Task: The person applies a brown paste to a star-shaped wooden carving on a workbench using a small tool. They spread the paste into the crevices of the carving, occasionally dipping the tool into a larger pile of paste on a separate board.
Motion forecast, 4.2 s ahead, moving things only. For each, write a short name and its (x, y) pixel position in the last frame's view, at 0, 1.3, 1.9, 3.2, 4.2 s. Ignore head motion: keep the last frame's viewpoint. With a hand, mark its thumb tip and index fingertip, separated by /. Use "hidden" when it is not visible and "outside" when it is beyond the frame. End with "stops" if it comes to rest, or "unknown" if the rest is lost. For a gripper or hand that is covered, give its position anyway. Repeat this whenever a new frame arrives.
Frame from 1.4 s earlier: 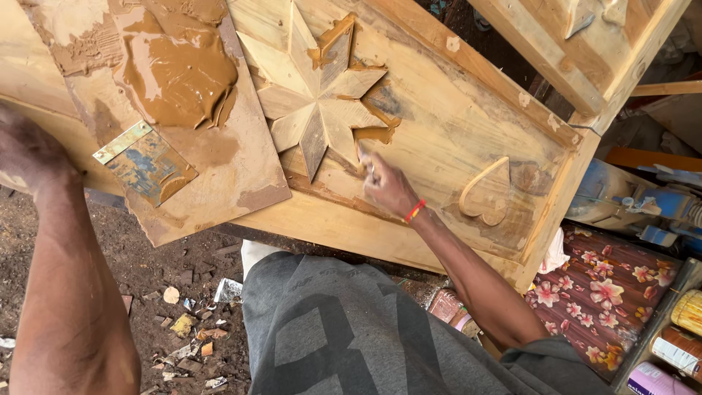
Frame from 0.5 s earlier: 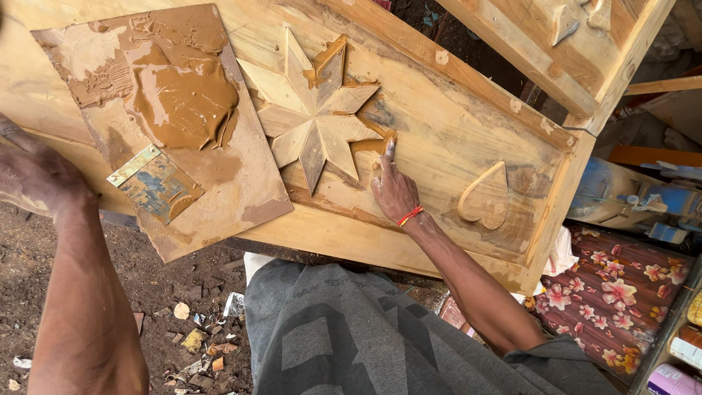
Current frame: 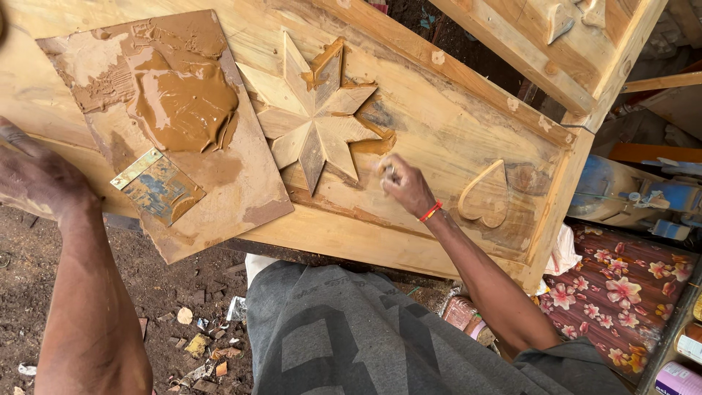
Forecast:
left hand: (19, 142)/(9, 138) (5, 127)/outside (10, 128)/(8, 131) (5, 128)/outside (1, 135)/outside
right hand: (380, 180)/(380, 171) (361, 167)/(375, 125) (342, 154)/(355, 108) (343, 146)/(359, 105) (291, 157)/(284, 130)

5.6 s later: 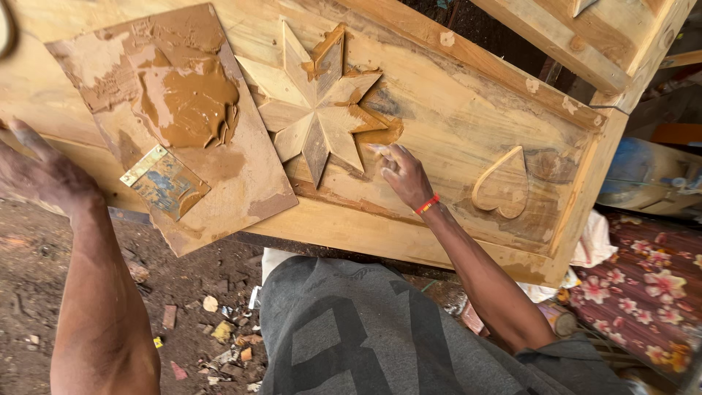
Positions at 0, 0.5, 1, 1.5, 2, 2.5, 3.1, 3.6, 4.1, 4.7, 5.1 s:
left hand: (24, 130)/(4, 131) (170, 290)/(158, 290) (215, 287)/(200, 282) (220, 351)/(208, 346) (219, 380)/(214, 373) (211, 389)/(208, 377) (215, 388)/(211, 378) (216, 389)/(213, 380) (199, 384)/(194, 372) (190, 374)/(184, 362) (207, 373)/(199, 361)
right hand: (385, 172)/(377, 156) (382, 186)/(378, 175) (377, 197)/(358, 180) (362, 207)/(354, 188) (385, 211)/(379, 196) (369, 197)/(362, 182) (358, 194)/(348, 177) (388, 185)/(384, 170) (392, 172)/(381, 154) (419, 145)/(414, 136) (410, 156)/(409, 143)

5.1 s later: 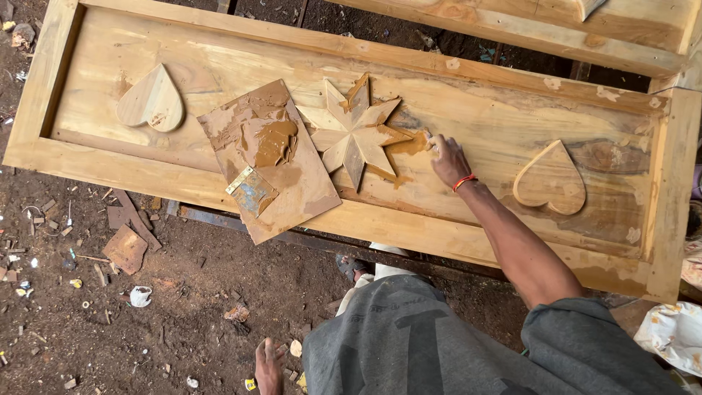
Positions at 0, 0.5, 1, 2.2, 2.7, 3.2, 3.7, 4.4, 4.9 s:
left hand: (266, 336)/(266, 334) (266, 328)/(266, 326) (269, 329)/(270, 325) (279, 326)/(282, 324) (286, 318)/(286, 321) (283, 304)/(283, 304) (285, 296)/(283, 300) (289, 300)/(289, 304) (286, 289)/(292, 287)
right hand: (435, 157)/(430, 145) (408, 181)/(399, 167) (401, 196)/(383, 180) (425, 145)/(422, 133) (424, 139)/(417, 132) (429, 130)/(418, 108) (424, 155)/(417, 146) (415, 187)/(405, 180) (395, 200)/(396, 190)

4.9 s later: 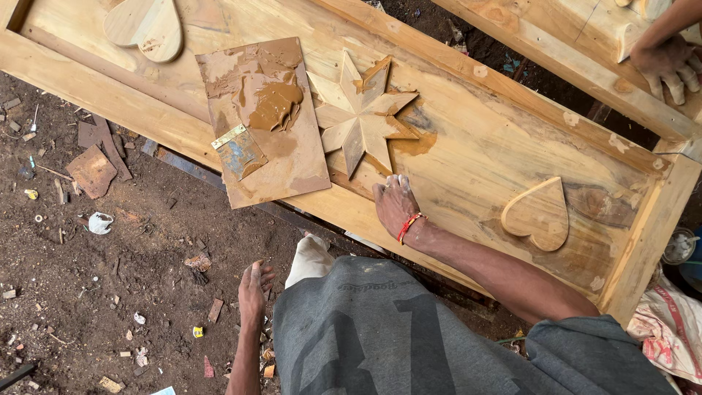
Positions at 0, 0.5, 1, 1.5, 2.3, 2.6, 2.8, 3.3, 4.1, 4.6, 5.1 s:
flat board with brown paste: (263, 121) (255, 121) (263, 123) (256, 116) (249, 112) stops
left hand: (254, 265)/(261, 261) (217, 205)/(227, 198) (219, 200)/(227, 192) (217, 197)/(223, 187) (202, 236)/(212, 233) (206, 237)/(214, 233) (209, 241)/(217, 237) (213, 241)/(220, 237) (218, 240)/(225, 237) (212, 260)/(221, 256) (208, 261)/(215, 256)
right hand: (384, 198)/(386, 187) (362, 178)/(359, 166) (283, 147)/(269, 121) (341, 158)/(340, 145) (377, 170)/(378, 161) (368, 179)/(365, 162) (373, 169)/(377, 156) (377, 177)/(374, 165) (344, 180)/(350, 165) (309, 172)/(334, 157) (313, 173)/(341, 155)

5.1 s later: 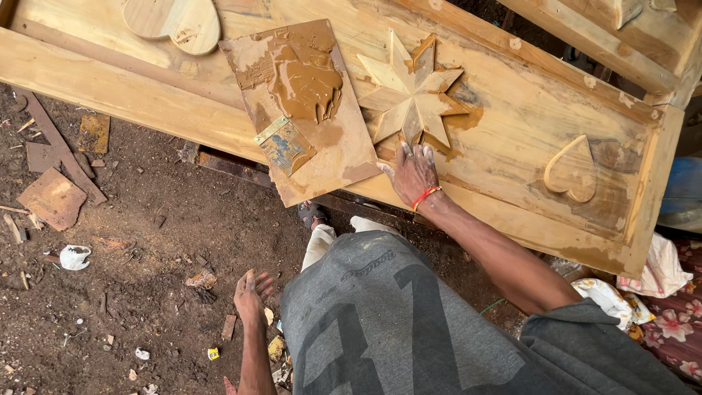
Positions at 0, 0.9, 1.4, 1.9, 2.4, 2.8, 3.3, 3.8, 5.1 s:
right hand: (382, 167)/(403, 147) (440, 161)/(435, 139) (445, 159)/(442, 147) (418, 170)/(411, 139) (416, 171)/(409, 139) (408, 179)/(409, 163) (360, 132)/(353, 117) (387, 146)/(384, 130) (417, 172)/(413, 147)

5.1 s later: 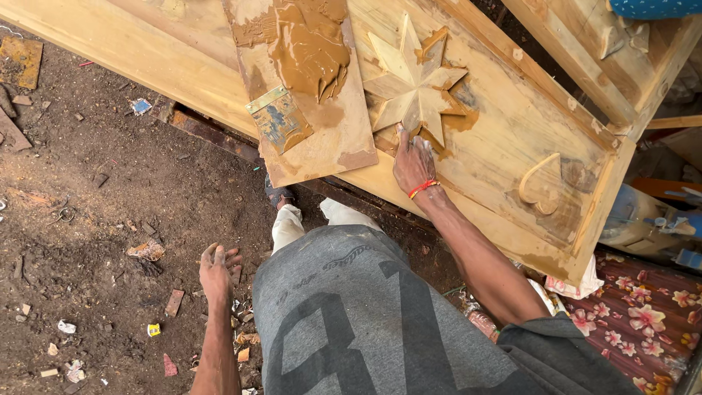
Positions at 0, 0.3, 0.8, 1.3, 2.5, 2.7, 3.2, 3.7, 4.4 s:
left hand: (218, 250)/(216, 245) (217, 251)/(215, 246) (214, 270)/(212, 264) (210, 269)/(209, 263) (220, 264)/(217, 259) (222, 262)/(219, 256) (239, 256)/(233, 250) (277, 253)/(267, 248) (305, 285)/(293, 281)
right hand: (406, 159)/(404, 134) (407, 163)/(407, 129) (399, 156)/(406, 128) (410, 157)/(409, 140) (423, 133)/(419, 126) (421, 149)/(412, 141) (423, 150)/(420, 143) (415, 160)/(411, 154) (439, 148)/(420, 136)

